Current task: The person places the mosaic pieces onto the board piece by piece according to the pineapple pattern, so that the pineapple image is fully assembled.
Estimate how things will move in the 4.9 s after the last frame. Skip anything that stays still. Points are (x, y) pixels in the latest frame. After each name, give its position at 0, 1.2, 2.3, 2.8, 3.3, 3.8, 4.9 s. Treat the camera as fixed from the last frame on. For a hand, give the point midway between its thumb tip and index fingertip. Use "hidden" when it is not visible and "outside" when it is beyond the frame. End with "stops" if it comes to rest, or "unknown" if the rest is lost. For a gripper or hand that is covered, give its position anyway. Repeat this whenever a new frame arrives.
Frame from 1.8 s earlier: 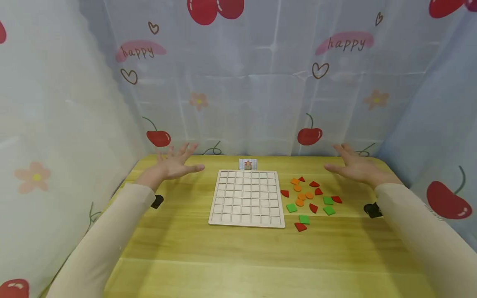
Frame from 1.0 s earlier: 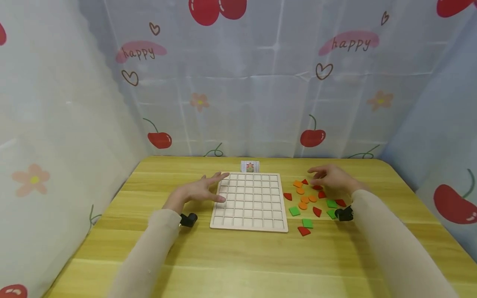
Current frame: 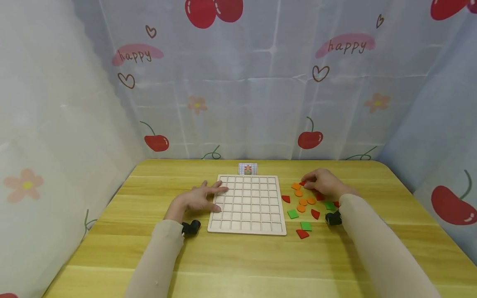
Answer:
small red triangle tile: (303, 184) (251, 178) (246, 187) stops
right hand: (304, 184) (253, 179) (247, 184) (252, 185) (276, 185) (300, 187) (342, 205)

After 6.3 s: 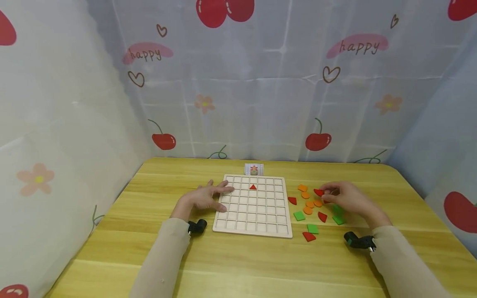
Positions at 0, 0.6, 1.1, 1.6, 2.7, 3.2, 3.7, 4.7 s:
red quarter-circle tile: (319, 192) (288, 186) (260, 183) (243, 188) (244, 192) stops
right hand: (322, 194) (292, 188) (264, 185) (247, 190) (248, 193) (249, 193) (271, 184) (307, 187)

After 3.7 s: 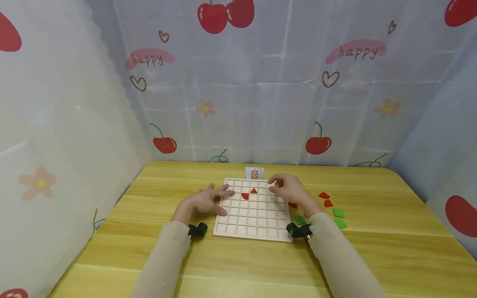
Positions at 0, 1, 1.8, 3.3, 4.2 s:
orange square tile: (303, 192) (304, 192) (303, 191) (255, 196) (253, 196)
right hand: (271, 187) (308, 191) (307, 192) (260, 197) (257, 198)

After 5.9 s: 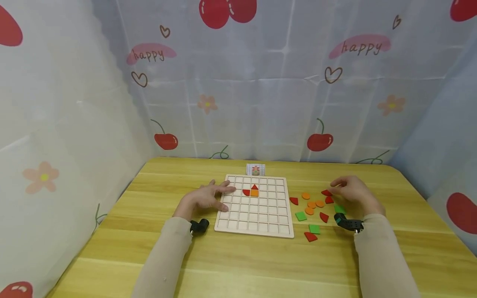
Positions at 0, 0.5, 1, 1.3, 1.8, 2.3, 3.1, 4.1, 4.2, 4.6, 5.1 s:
red quarter-circle tile: (326, 193) (327, 192) (339, 194) (338, 194) (339, 194) (335, 191) (287, 182) (264, 193) stops
right hand: (332, 189) (332, 192) (342, 191) (340, 194) (339, 196) (334, 193) (287, 184) (265, 193) stops

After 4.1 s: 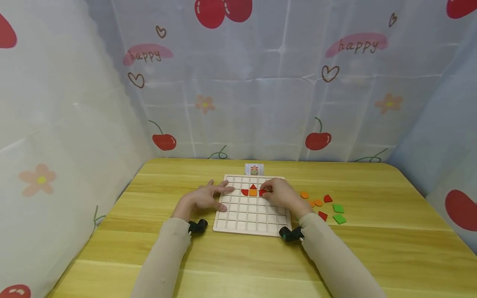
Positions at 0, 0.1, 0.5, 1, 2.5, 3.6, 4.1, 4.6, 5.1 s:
red quarter-circle tile: (328, 199) (328, 199) (328, 199) (328, 199) (328, 199) (329, 198) (312, 185) (280, 183) (253, 190)
right hand: (263, 192) (263, 192) (263, 193) (263, 194) (330, 192) (331, 198) (314, 186) (283, 183) (257, 190)

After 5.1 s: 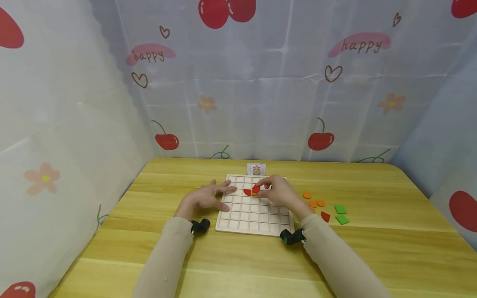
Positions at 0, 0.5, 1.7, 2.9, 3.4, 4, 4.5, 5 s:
red quarter-circle tile: (256, 190) (247, 199) stops
orange round tile: (321, 202) (321, 202) (321, 202) (321, 202) (321, 202) (321, 202) (321, 202) (309, 187)
right hand: (259, 190) (250, 198) (249, 199) (305, 188) (326, 194) (322, 203) (323, 203) (310, 189)

